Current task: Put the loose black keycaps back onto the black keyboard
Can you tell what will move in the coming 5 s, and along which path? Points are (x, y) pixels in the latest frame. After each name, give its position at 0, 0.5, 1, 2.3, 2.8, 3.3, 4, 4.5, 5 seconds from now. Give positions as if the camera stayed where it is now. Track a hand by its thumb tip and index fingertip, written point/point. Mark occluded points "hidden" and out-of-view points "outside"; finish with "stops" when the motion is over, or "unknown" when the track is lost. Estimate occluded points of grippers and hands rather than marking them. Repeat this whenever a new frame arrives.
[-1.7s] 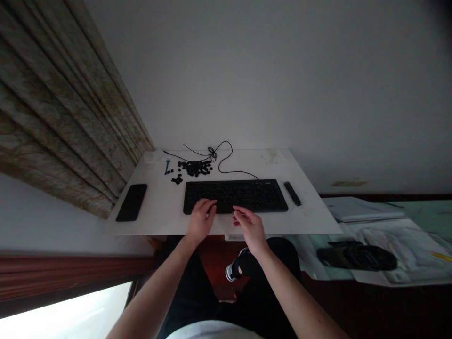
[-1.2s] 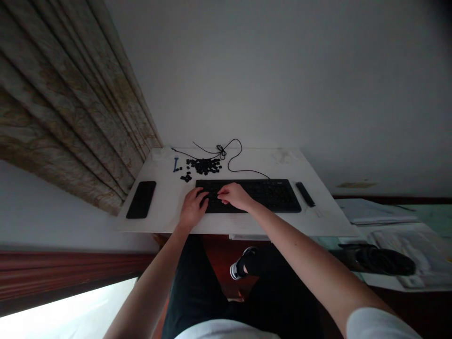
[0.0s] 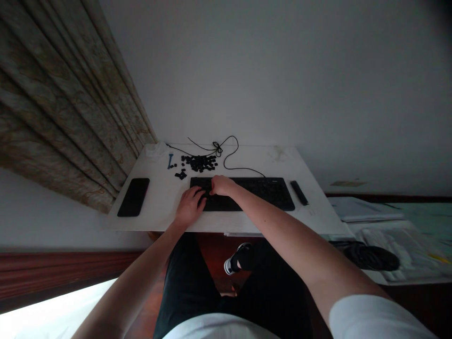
black keycap: hidden hidden hidden (216, 184) (241, 207) (241, 209) (243, 201) (220, 189) (209, 187)
left hand: (204, 200)/(206, 193) (209, 204)/(213, 196) (186, 181)/(188, 174) (213, 181)/(219, 183) (244, 208)/(243, 217) (240, 207)/(238, 218) (195, 194)/(197, 189) (195, 194)/(197, 189) (190, 195)/(196, 189)
right hand: (209, 197)/(212, 192) (280, 183)/(280, 187) (287, 190)/(286, 190) (289, 191)/(287, 192) (246, 213)/(240, 207) (240, 212)/(240, 213) (243, 202)/(240, 201) (219, 190)/(218, 190) (210, 188)/(208, 190)

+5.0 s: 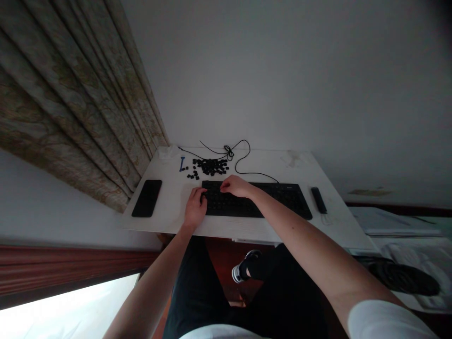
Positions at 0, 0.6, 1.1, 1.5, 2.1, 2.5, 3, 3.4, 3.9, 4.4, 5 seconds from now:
left hand: (203, 198)/(208, 192) (203, 198)/(208, 192) (203, 198)/(208, 192) (203, 198)/(208, 193) (205, 199)/(209, 193) (206, 199)/(209, 193) (207, 200)/(211, 194) (206, 200)/(210, 194) (206, 200)/(210, 193) (221, 206)/(223, 195) (212, 189)/(214, 181)
right hand: (222, 192)/(220, 193) (221, 194)/(219, 195) (221, 195)/(220, 194) (220, 195)/(220, 193) (220, 194)/(222, 191) (220, 195)/(222, 192) (220, 195)/(223, 192) (219, 197)/(224, 194) (219, 185)/(225, 188) (301, 182)/(300, 187) (307, 193)/(303, 194)

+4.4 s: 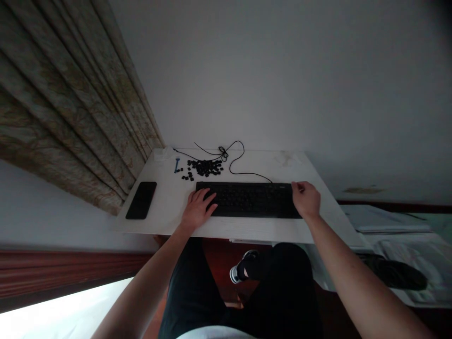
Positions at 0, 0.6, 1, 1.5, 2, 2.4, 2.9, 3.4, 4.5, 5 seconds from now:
black keycap: hidden hidden hidden (209, 171) (222, 177) (226, 187) (231, 202) (238, 208) (287, 211) (290, 202)
left hand: (215, 206)/(216, 196) (206, 190)/(208, 182) (208, 177)/(208, 175) (211, 175)/(211, 174) (221, 180)/(219, 173) (226, 192)/(224, 185) (230, 205)/(228, 200) (234, 209)/(237, 207) (210, 200)/(213, 199) (219, 205)/(220, 198)
right hand: (292, 181)/(291, 186) (297, 192)/(295, 193) (297, 191)/(294, 193) (298, 191)/(294, 193) (298, 192)/(295, 192) (299, 192)/(295, 193) (299, 194)/(297, 195) (241, 212)/(238, 204) (288, 211)/(287, 209) (290, 205)/(289, 206)

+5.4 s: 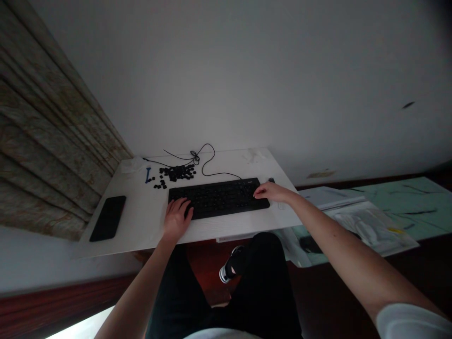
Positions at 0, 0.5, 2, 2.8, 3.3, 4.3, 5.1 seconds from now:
black keycap puller: (273, 182) (273, 182) (273, 182) (288, 179) (271, 180) (280, 183) (270, 180)
left hand: (191, 209)/(191, 202) (191, 209)/(191, 202) (206, 211)/(210, 205) (252, 206)/(252, 199) (252, 206)/(250, 196) (257, 195)/(255, 195) (254, 201)/(253, 198)
right hand: (255, 198)/(253, 199) (254, 199)/(254, 197) (270, 187)/(269, 187) (267, 185)/(271, 185) (255, 187)/(259, 192) (259, 187)/(267, 191) (254, 188)/(257, 190)

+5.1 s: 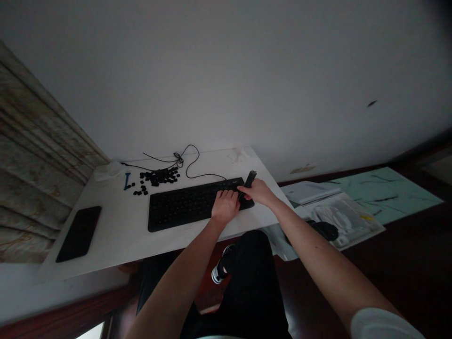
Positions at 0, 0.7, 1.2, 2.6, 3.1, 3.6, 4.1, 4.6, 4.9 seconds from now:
black keycap puller: (249, 181) (253, 181) (248, 183) (245, 186) (250, 182) (251, 184) (249, 184) (265, 181) (256, 187)
left hand: (238, 201)/(237, 198) (242, 200)/(238, 198) (242, 199)/(238, 197) (239, 200)/(237, 197) (241, 201)/(238, 198) (241, 200)/(238, 198) (240, 201)/(238, 197) (239, 199)/(240, 193) (235, 200)/(240, 188)
right hand: (237, 189)/(240, 191) (238, 190)/(241, 191) (237, 192)/(239, 193) (237, 192)/(239, 195) (240, 189)/(241, 193) (239, 190)/(239, 191) (239, 187)/(239, 190) (257, 182)/(261, 190) (253, 191)/(262, 191)

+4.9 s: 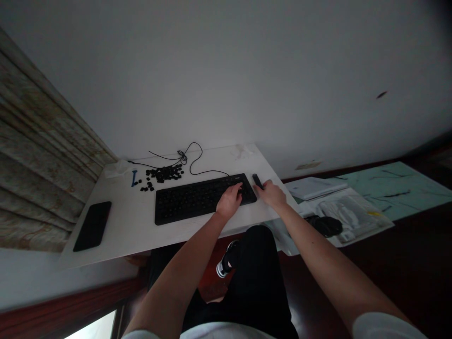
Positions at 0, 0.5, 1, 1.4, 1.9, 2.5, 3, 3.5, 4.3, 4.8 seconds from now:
black keycap: (240, 189) (244, 195) (247, 193) (243, 189) (241, 191) (240, 191) (245, 185) (256, 177) (261, 181) (260, 181)
left hand: (238, 195)/(242, 184) (240, 200)/(247, 190) (235, 205)/(238, 199) (239, 208)/(241, 200) (238, 209)/(240, 200) (237, 207)/(238, 203) (236, 208)/(239, 201) (241, 203)/(241, 199) (244, 208)/(248, 200) (242, 208)/(247, 198)
right hand: (256, 186)/(265, 186) (241, 198)/(239, 199) (247, 192)/(249, 190) (241, 191)/(243, 190) (240, 195)/(241, 196) (239, 194)/(240, 196) (243, 187)/(245, 189) (254, 176)/(253, 179) (263, 179)/(260, 182) (262, 179)/(260, 182)

